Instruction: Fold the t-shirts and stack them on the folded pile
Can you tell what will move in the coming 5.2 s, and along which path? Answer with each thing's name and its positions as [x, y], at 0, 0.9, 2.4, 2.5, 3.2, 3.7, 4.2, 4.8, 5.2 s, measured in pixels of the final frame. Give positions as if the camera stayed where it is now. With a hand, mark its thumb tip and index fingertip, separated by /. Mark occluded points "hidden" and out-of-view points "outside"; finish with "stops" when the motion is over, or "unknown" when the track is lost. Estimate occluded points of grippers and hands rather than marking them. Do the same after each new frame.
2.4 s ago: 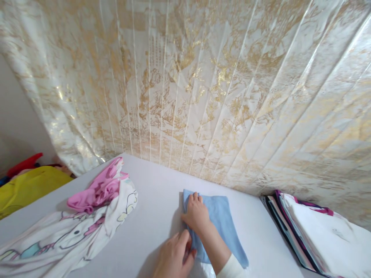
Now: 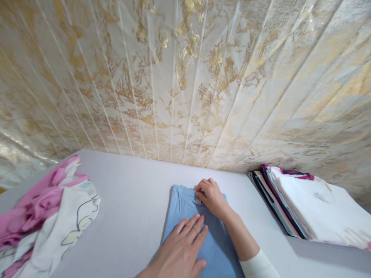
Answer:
left hand: [200, 262]/[209, 229] [192, 246]/[202, 224] [180, 190]/[182, 182] [178, 190]/[182, 182] [186, 210]/[189, 195] [189, 216]/[193, 198] [194, 224]/[200, 205] [191, 223]/[197, 209] [193, 224]/[199, 204]
right hand: [198, 192]/[196, 193] [210, 194]/[204, 191] [185, 192]/[182, 181] [184, 193]/[181, 181] [192, 189]/[186, 185] [203, 229]/[198, 208] [204, 219]/[198, 206] [202, 201]/[200, 204] [202, 199]/[197, 200]

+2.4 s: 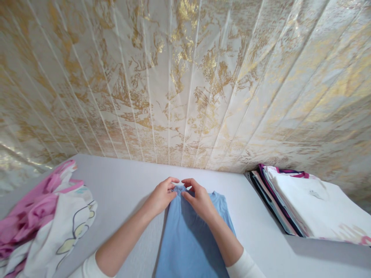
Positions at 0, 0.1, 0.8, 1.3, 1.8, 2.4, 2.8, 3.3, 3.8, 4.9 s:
left hand: [178, 193]/[180, 184] [176, 193]/[180, 184] [185, 213]/[187, 197] [188, 219]/[192, 201] [194, 226]/[199, 207] [191, 226]/[196, 212] [192, 227]/[198, 206] [193, 226]/[198, 206] [210, 211]/[220, 203] [226, 198]/[226, 198]
right hand: [184, 194]/[181, 184] [182, 196]/[179, 183] [191, 191]/[184, 187] [202, 232]/[197, 210] [203, 221]/[197, 208] [201, 203]/[199, 206] [201, 201]/[196, 202] [202, 227]/[198, 207] [230, 224]/[225, 214] [242, 245]/[237, 238]

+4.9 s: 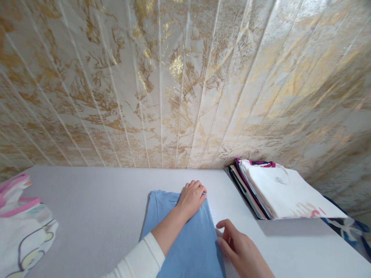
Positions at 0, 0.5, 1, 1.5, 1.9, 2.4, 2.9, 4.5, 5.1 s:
light blue t-shirt: [183, 236] [182, 235] [181, 235] [179, 233] [178, 232] [179, 235] [172, 245] [170, 255] [170, 255]
left hand: [206, 195]/[206, 195] [205, 194]/[206, 196] [201, 190]/[205, 192] [174, 238]/[176, 212] [170, 240]/[169, 212] [168, 257]/[172, 228] [155, 253]/[161, 220] [164, 233]/[162, 210] [161, 262]/[162, 228]
right hand: [220, 239]/[216, 233] [216, 217]/[215, 224] [196, 226]/[198, 204] [189, 215]/[193, 197] [185, 213]/[194, 195] unknown

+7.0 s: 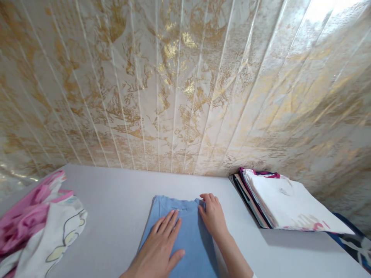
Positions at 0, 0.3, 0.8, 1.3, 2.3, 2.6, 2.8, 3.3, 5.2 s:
light blue t-shirt: [180, 238] [181, 237] [177, 246] [177, 248] [177, 259] [176, 256] [176, 256] [177, 240] [174, 239]
left hand: [182, 249]/[185, 220] [165, 233]/[170, 218] [141, 251]/[136, 263] [144, 256]/[147, 238] outside/[143, 276] outside outside/[209, 272] [204, 276]/[211, 266] unknown
right hand: [204, 206]/[200, 198] [209, 207]/[207, 205] [216, 267]/[214, 256] [213, 272]/[210, 256] outside outside [217, 217]/[209, 215] [203, 211]/[197, 209] [163, 205]/[156, 205]

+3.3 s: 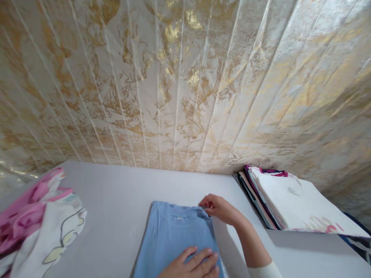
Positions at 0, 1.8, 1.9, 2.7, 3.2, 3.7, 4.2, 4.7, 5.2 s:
light blue t-shirt: [180, 243] [176, 242] [175, 243] [177, 256] [180, 264] [177, 259] [179, 254] [180, 256] [181, 253]
right hand: [206, 211]/[200, 209] [164, 205]/[157, 204] [160, 203]/[157, 200] [166, 207]/[160, 200] [166, 262]/[168, 230] [182, 238]/[191, 213] [177, 256]/[186, 227] [193, 248]/[198, 224] [192, 244]/[199, 219]

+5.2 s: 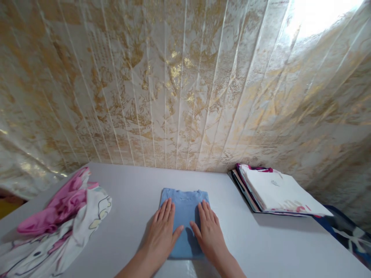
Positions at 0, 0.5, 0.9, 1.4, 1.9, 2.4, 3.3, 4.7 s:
left hand: [180, 225]/[176, 205] [184, 210]/[178, 194] [199, 230]/[201, 208] [215, 237]/[213, 215] [216, 242]/[214, 217] [217, 241]/[215, 218] [214, 242]/[214, 214] [211, 238]/[213, 218]
right hand: [193, 221]/[198, 205] [188, 210]/[197, 196] [209, 194]/[208, 190] [203, 194]/[205, 195] [206, 190]/[208, 196] [207, 190]/[206, 191] [203, 193]/[203, 196] [209, 194]/[206, 192]

